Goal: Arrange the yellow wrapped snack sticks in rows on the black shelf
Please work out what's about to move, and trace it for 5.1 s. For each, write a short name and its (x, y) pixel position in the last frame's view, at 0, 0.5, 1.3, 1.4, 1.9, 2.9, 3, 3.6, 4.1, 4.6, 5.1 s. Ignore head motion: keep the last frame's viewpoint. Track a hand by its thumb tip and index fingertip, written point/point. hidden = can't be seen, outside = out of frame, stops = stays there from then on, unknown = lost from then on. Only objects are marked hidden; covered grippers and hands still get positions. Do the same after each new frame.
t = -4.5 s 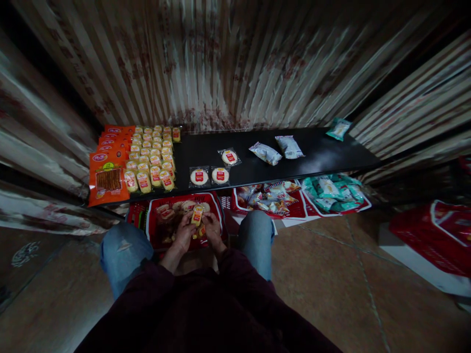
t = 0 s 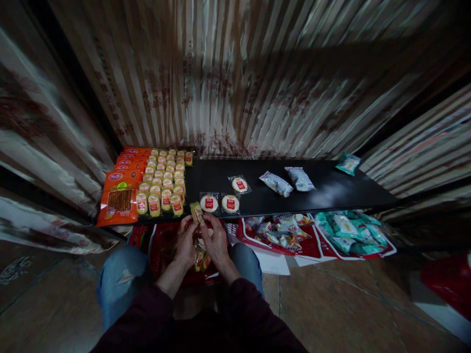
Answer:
yellow wrapped snack stick with red label: (197, 214) (196, 210) (198, 190) (198, 188) (199, 180) (195, 170) (195, 170) (192, 165) stops
left hand: (197, 223)/(194, 218) (195, 221)/(193, 212) (197, 205)/(197, 196) (197, 202)/(197, 193) (196, 189)/(197, 183) (198, 175)/(199, 173) (197, 174)/(199, 173) (197, 171)/(199, 170) unknown
right hand: (204, 224)/(202, 217) (202, 217)/(200, 209) (201, 197)/(203, 189) (201, 195)/(203, 187) (202, 188)/(203, 179) (200, 177)/(200, 171) (199, 176)/(200, 170) (197, 172)/(196, 166) stops

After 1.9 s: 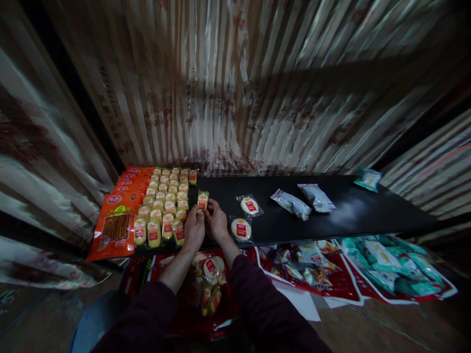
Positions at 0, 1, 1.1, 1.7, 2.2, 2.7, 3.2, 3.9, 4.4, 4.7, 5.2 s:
yellow wrapped snack stick with red label: (203, 201) (199, 190) (199, 189) (195, 185) stops
left hand: (200, 213)/(201, 206) (202, 197)/(203, 193) (202, 196)/(203, 194) (201, 191)/(204, 190) unknown
right hand: (206, 211)/(207, 201) (204, 197)/(204, 191) (204, 197)/(204, 190) (201, 192)/(200, 185) (199, 191)/(197, 185) (199, 192)/(195, 186) (201, 193)/(197, 187) (207, 229)/(199, 217) (200, 275)/(191, 262) (203, 296)/(202, 282) (212, 295)/(209, 295)

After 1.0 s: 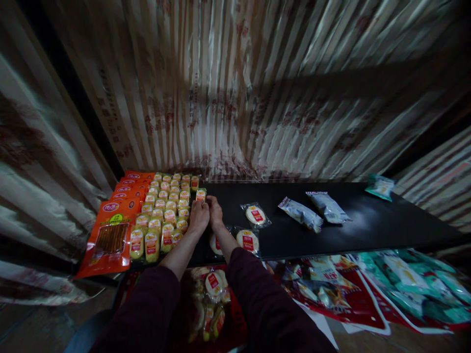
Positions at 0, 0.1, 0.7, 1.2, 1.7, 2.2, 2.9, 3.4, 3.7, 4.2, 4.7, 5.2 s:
right hand: (207, 205)/(207, 198) (206, 205)/(206, 197) (203, 200)/(202, 193) (202, 199)/(199, 191) (201, 200)/(197, 193) (203, 201)/(199, 194) (210, 242)/(201, 229) (202, 296)/(192, 280) (205, 318)/(203, 301) (214, 316)/(211, 316) unknown

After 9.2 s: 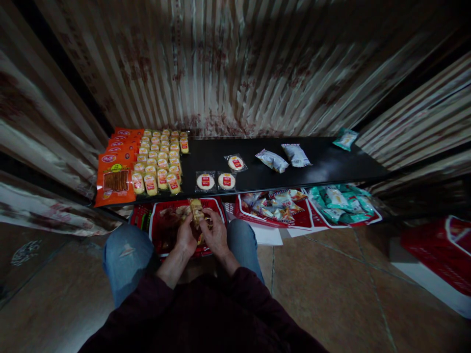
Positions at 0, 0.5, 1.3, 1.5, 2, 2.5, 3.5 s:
yellow wrapped snack stick with red label: (197, 211) (197, 211) (198, 209) (197, 209) (197, 201) (196, 188) (195, 162)
left hand: (194, 214)/(198, 212) (197, 215)/(195, 216) (201, 221)/(197, 215) (199, 220)/(197, 212) (196, 216)/(197, 204) (194, 203)/(193, 189) (195, 175)/(195, 166)
right hand: (203, 219)/(201, 211) (204, 220)/(201, 214) (203, 216)/(201, 211) (202, 214)/(200, 209) (200, 206)/(199, 200) (201, 194)/(198, 187) (199, 169)/(197, 163)

